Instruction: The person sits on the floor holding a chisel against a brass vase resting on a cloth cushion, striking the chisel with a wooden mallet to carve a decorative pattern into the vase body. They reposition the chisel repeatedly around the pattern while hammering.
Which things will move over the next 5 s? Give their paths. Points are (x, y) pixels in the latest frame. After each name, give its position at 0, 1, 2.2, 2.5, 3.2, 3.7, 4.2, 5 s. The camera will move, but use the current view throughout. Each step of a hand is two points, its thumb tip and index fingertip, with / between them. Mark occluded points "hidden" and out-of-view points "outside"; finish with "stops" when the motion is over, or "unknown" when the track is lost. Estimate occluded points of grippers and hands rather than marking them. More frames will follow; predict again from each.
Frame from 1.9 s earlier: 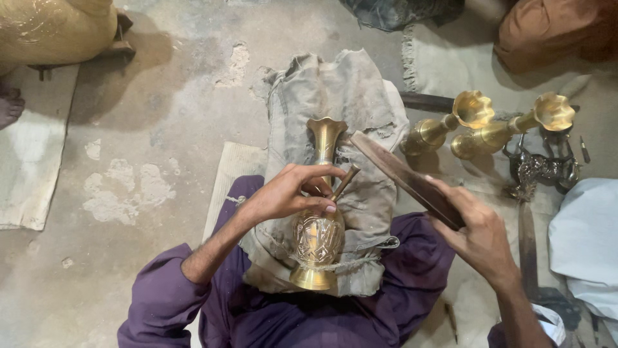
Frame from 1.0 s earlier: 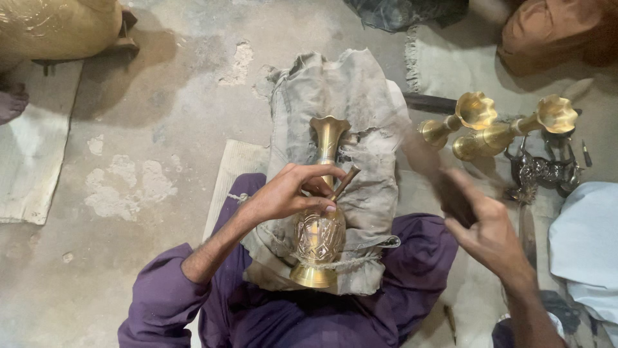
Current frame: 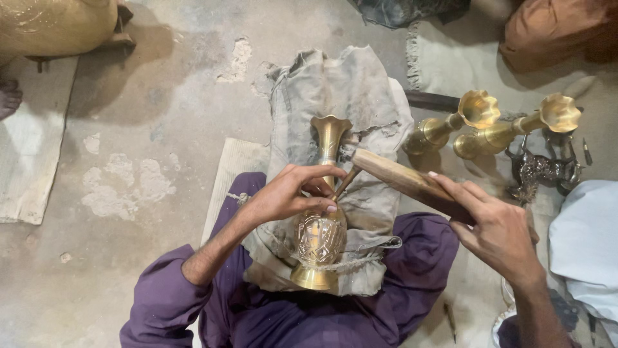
wooden mallet: (420, 188) (444, 181) (418, 190) (419, 187) (444, 184) (446, 185) (445, 188) (407, 208)
right hand: (450, 225)/(442, 174) (446, 216)/(450, 167) (447, 220)/(447, 171) (446, 224)/(441, 172) (448, 214)/(455, 165) (445, 217)/(454, 167) (447, 219)/(452, 169) (437, 242)/(422, 195)

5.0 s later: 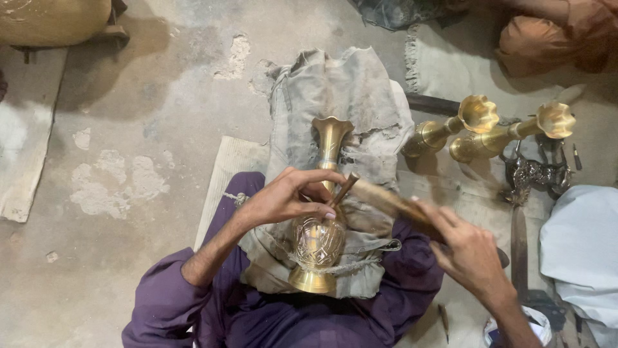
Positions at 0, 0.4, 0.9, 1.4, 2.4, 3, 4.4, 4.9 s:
wooden mallet: (403, 210) (440, 186) (417, 198) (406, 205) (327, 261) (472, 238) (452, 238) (454, 244)
metal chisel: (342, 192) (343, 194) (344, 193) (335, 180) (287, 191) (347, 201) (352, 213) (353, 213)
engraved brass vase: (321, 216) (321, 216) (321, 216) (321, 216) (331, 202) stops
left hand: (332, 216)/(347, 180) (330, 216)/(346, 182) (329, 214)/(347, 183) (327, 196)/(341, 175) (305, 202)/(288, 178) (337, 219)/(355, 193) (335, 224)/(363, 204) (334, 223)/(363, 204)
right hand: (432, 244)/(418, 198) (441, 227)/(451, 183) (449, 236)/(447, 186) (442, 243)/(438, 202) (353, 276)/(351, 253) (394, 260)/(406, 254) (445, 258)/(463, 233) (447, 261)/(465, 235)

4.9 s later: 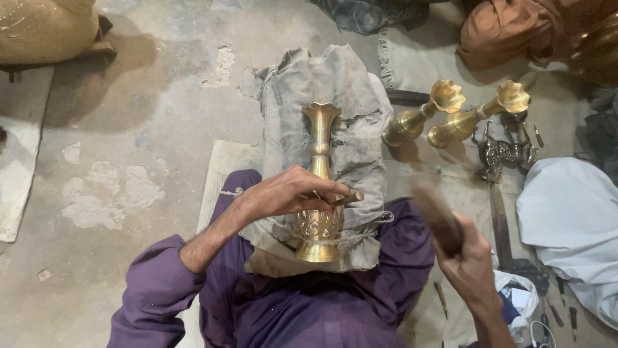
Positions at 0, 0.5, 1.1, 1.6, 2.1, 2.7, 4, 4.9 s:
wooden mallet: (438, 221) (425, 218) (423, 213) (421, 215) (418, 215) (417, 217) (449, 215) (410, 219)
right hand: (434, 238)/(447, 211) (434, 238)/(448, 212) (441, 233)/(451, 212) (444, 235)/(451, 212) (446, 236)/(452, 212) (451, 236)/(455, 212) (451, 234)/(468, 210) (444, 238)/(452, 210)

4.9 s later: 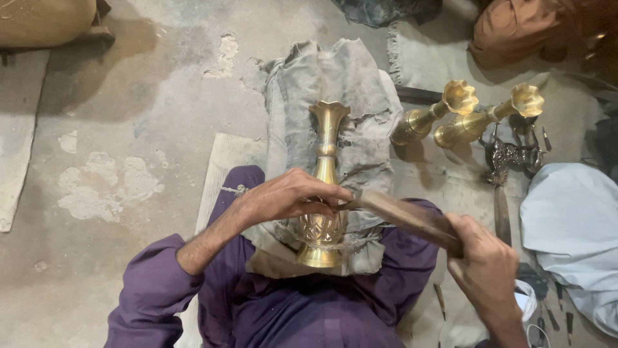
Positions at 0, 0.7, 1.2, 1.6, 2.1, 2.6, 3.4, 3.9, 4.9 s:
wooden mallet: (414, 220) (448, 223) (449, 228) (441, 222) (436, 221) (451, 217) (458, 219) (442, 220) (421, 221)
right hand: (448, 241)/(457, 213) (454, 236)/(463, 214) (452, 239)/(458, 215) (451, 239)/(465, 214) (449, 240)/(458, 217) (456, 234)/(471, 212) (456, 236)/(475, 211) (454, 237)/(461, 215) (461, 238)/(466, 213)

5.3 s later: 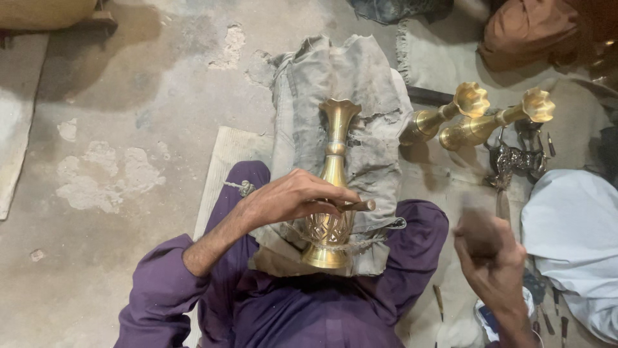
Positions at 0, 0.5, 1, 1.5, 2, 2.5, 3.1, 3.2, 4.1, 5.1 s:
wooden mallet: (478, 230) (466, 226) (488, 228) (463, 232) (407, 233) (303, 267) (346, 271) (425, 281) (424, 220) (451, 236)
metal chisel: (354, 207) (350, 206) (351, 206) (348, 206) (310, 163) (316, 156) (355, 184) (359, 191) (358, 210) (357, 206)
left hand: (334, 217)/(360, 196) (334, 217)/(358, 197) (334, 217)/(358, 198) (332, 216)/(355, 197) (311, 180)/(314, 153) (315, 179)/(316, 148) (342, 207)/(357, 176) (348, 212)/(365, 185) (339, 222)/(365, 203) (337, 219)/(362, 199)
right hand: (460, 236)/(471, 210) (465, 241)/(475, 215) (467, 241)/(480, 212) (467, 243)/(472, 219) (425, 263)/(424, 228) (352, 274)/(344, 251) (359, 290)/(361, 265) (375, 280)/(386, 269) (400, 249)/(416, 242) (423, 253)/(446, 229)

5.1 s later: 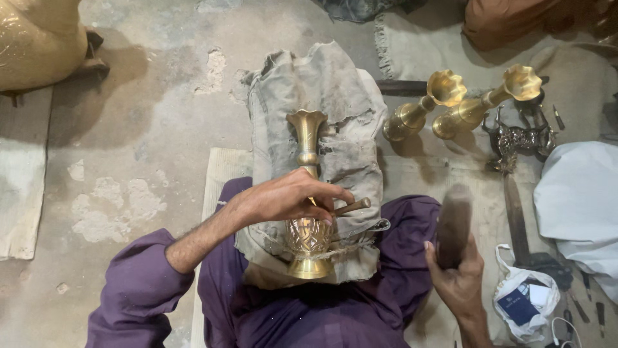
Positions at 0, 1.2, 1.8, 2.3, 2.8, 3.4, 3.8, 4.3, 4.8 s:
wooden mallet: (454, 227) (434, 232) (432, 232) (434, 232) (448, 221) (424, 230) (436, 232) (407, 228) (404, 225)
right hand: (427, 247)/(447, 221) (423, 254)/(430, 228) (426, 251)/(433, 231) (422, 249)/(430, 224) (428, 252)/(432, 228) (426, 249)/(430, 228) (426, 250)/(434, 224) (431, 253)/(435, 224) (427, 251)/(430, 225)

